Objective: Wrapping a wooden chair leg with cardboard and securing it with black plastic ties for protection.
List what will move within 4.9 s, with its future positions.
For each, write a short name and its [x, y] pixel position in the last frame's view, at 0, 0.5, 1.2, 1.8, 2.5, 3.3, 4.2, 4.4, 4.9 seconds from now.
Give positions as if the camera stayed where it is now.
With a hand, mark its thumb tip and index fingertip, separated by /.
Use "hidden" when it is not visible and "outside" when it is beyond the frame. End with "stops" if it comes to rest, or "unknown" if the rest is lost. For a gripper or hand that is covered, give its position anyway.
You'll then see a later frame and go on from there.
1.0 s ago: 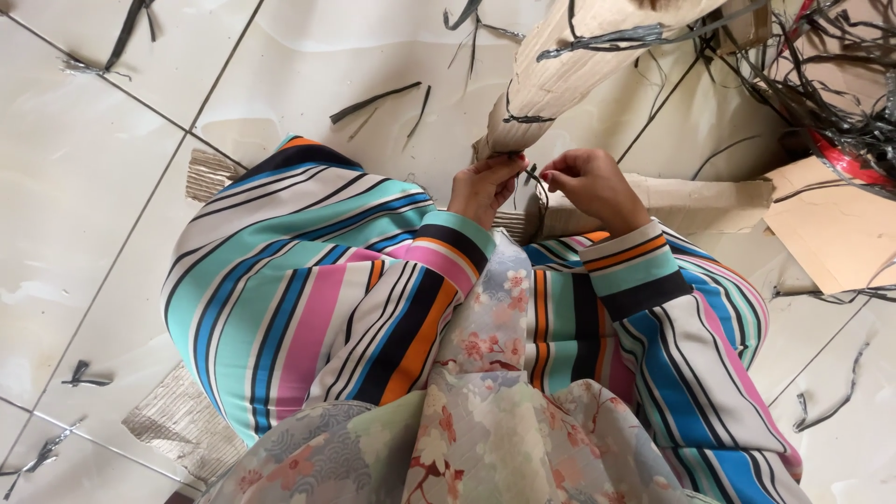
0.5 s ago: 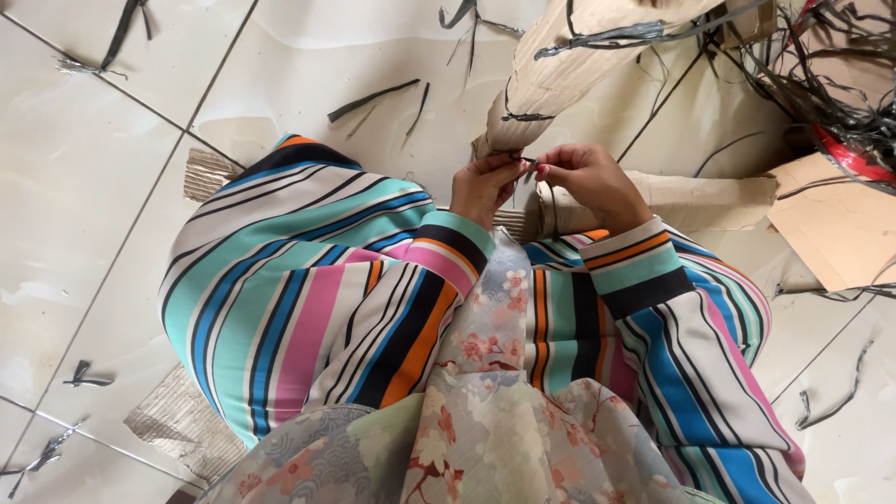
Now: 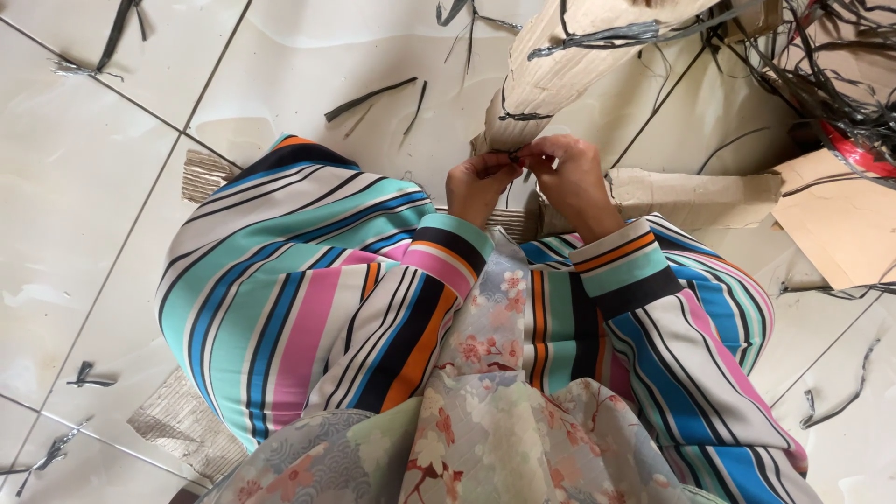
left hand: [521, 168]/[513, 161] [516, 171]/[510, 164] [504, 159]/[508, 157] [515, 162]/[521, 163] [510, 172]/[512, 176] [503, 167]/[507, 167] [502, 180]/[508, 179] [481, 176]/[486, 172] [505, 174]/[501, 162]
right hand: [525, 157]/[520, 153] [515, 164]/[518, 154] [520, 158]/[529, 149] [521, 159]/[531, 147] [523, 179]/[523, 185] [542, 175]/[540, 186] [545, 167]/[542, 171] stops

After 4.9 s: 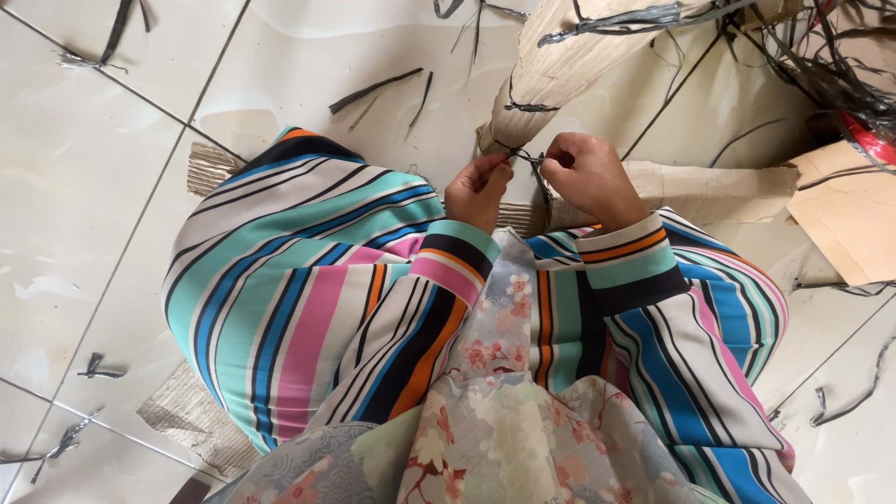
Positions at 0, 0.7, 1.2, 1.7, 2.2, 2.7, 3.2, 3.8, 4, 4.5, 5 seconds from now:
black plastic tie: [522, 154] [522, 155] [521, 153] [515, 151] [549, 156] stops
long folded cardboard strip: [672, 192] [672, 192] [672, 192] [672, 192] [672, 192] [672, 192] [672, 192] [668, 187] [677, 187] [632, 204] [697, 211]
left hand: [508, 168]/[504, 156] [511, 170]/[506, 165] [494, 160]/[499, 161] [476, 155]/[491, 168] [463, 156]/[481, 164] [493, 196]/[488, 178] [519, 215]/[535, 202] [565, 214]/[590, 193] [593, 223]/[626, 223] [562, 247]/[564, 216] [609, 259]/[595, 242]
right hand: [547, 163]/[545, 165] [546, 162]/[546, 163] [549, 155]/[551, 156] [563, 129]/[571, 133] [560, 129]/[558, 130] [576, 215]/[573, 205] [624, 237]/[621, 222] [605, 240]/[628, 167] [600, 236]/[617, 162] [613, 228]/[618, 224] [656, 256]/[685, 247]

